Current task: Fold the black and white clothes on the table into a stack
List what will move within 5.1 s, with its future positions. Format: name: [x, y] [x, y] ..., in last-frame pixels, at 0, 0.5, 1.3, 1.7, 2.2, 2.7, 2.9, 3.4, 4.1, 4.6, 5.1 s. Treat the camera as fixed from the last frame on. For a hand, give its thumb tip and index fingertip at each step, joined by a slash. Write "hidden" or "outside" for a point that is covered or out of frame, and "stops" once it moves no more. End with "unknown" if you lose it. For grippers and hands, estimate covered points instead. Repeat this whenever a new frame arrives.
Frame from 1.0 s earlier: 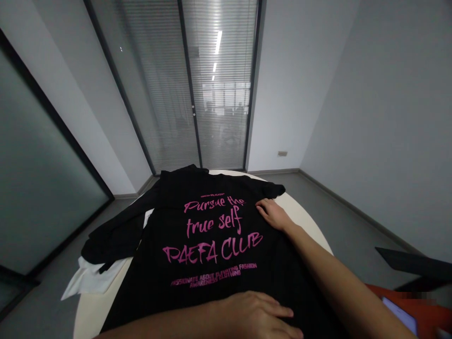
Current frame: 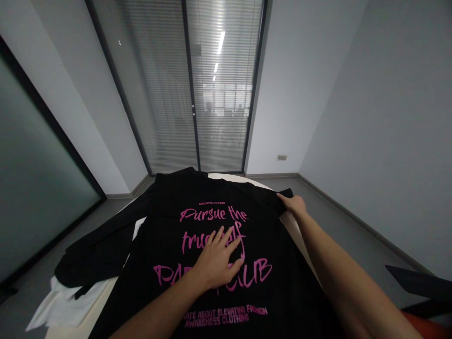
right hand: [277, 195]/[287, 198] [284, 197]/[295, 191] [246, 205]/[252, 195] [251, 208]/[254, 203] [250, 205]/[254, 204] [253, 203]/[255, 204] [247, 209]/[250, 200] [270, 204]/[279, 205] [272, 208]/[272, 195] [267, 209]/[266, 201] [265, 205]/[263, 198]

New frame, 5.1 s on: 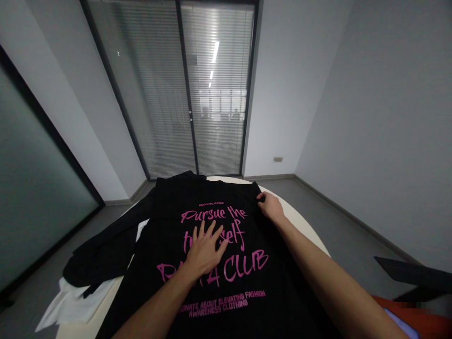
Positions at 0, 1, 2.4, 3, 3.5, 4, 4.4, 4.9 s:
black T-shirt with pink lettering: [214, 260] [209, 261] [204, 264] [203, 263] [199, 259] [198, 252] [198, 248] [199, 248]
left hand: [228, 242]/[224, 227] [221, 241]/[219, 226] [221, 237]/[222, 224] [227, 290]/[243, 286] [244, 337]/[245, 338] [222, 274]/[236, 263] [221, 270]/[230, 264] [219, 261]/[226, 258]
right hand: [260, 203]/[258, 198] [227, 229]/[228, 223] [243, 302]/[224, 297] [237, 225]/[232, 219] [244, 203]/[245, 193] [244, 189]/[243, 187] [232, 174]/[232, 174] [228, 183]/[227, 183]

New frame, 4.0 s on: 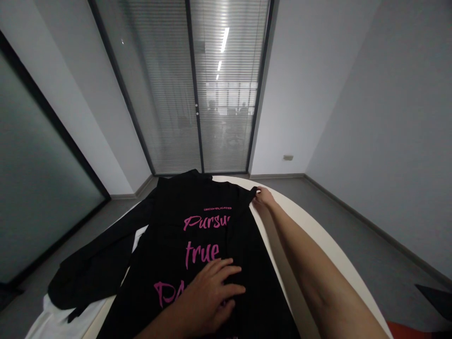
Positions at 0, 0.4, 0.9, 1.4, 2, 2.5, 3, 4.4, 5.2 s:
black T-shirt with pink lettering: [202, 269] [202, 265] [202, 263] [203, 264] [206, 290] [205, 303] [204, 299] [202, 287] [202, 283]
left hand: [230, 308]/[249, 295] [229, 300]/[240, 293] [227, 287]/[236, 285] [227, 292]/[236, 289] outside outside outside [167, 216]/[169, 208] [157, 225]/[157, 215]
right hand: [254, 194]/[253, 192] [242, 176]/[242, 176] [237, 186]/[235, 185] [232, 187]/[231, 180] [249, 226]/[258, 227] [255, 233]/[258, 231] [253, 231]/[257, 229] [253, 229]/[252, 222] [167, 206]/[168, 199]

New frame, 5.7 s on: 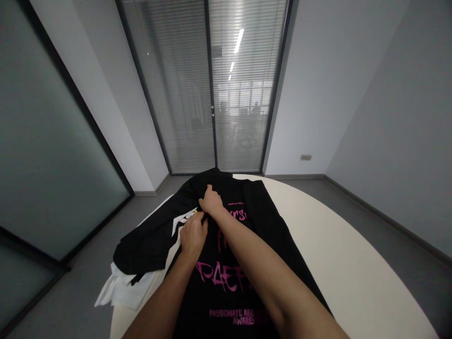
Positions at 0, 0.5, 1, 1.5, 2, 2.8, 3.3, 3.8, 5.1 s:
black T-shirt with pink lettering: [234, 266] [239, 267] [245, 267] [247, 265] [251, 264] [254, 264] [257, 264] [258, 272] [268, 273]
left hand: [204, 220]/[204, 213] [214, 226]/[213, 221] [228, 233]/[229, 229] [238, 236]/[238, 224] [250, 259]/[249, 246] [255, 272]/[257, 261] [269, 332]/[268, 284] unknown
right hand: [200, 200]/[208, 187] [218, 194]/[218, 193] [234, 190]/[228, 191] [231, 191]/[231, 184] [236, 191]/[236, 182] [243, 195]/[239, 188] [248, 197]/[246, 189] [274, 216]/[274, 208] [289, 224]/[284, 217]

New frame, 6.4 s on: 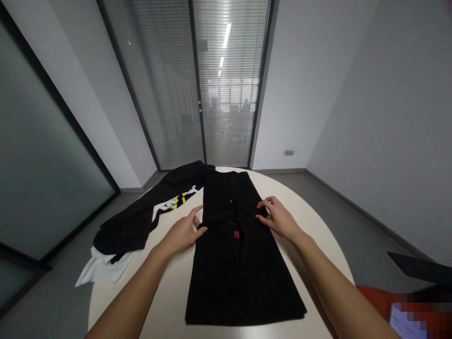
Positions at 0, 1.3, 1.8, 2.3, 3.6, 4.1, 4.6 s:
black T-shirt with pink lettering: [236, 238] [236, 238] [238, 247] [240, 221] [236, 212] [235, 214] [237, 247]
left hand: [205, 226]/[203, 207] [208, 232]/[213, 232] [222, 247]/[229, 242] unknown
right hand: [257, 214]/[256, 208] [251, 327]/[241, 306] outside [241, 195]/[238, 195] [251, 222]/[249, 213] [241, 251]/[232, 251] [230, 287]/[225, 277]

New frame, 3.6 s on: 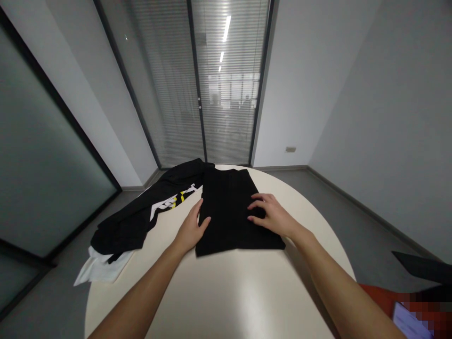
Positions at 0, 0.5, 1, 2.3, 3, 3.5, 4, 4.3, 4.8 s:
black T-shirt with pink lettering: [234, 211] [233, 213] [235, 248] [235, 242] [234, 240] [235, 222] stops
left hand: [209, 216]/[203, 198] [204, 216]/[201, 200] [207, 223]/[207, 215] [206, 221]/[205, 205] [204, 215]/[210, 206] [206, 186]/[206, 175] [207, 187]/[209, 177] [210, 192]/[213, 184] [212, 193]/[210, 180]
right hand: [250, 222]/[248, 212] [239, 252]/[230, 252] [226, 290]/[222, 279] [258, 211]/[260, 202] [260, 210]/[259, 204] [256, 179]/[255, 173] [255, 179]/[253, 177] [251, 188]/[249, 181] [243, 185]/[244, 184]

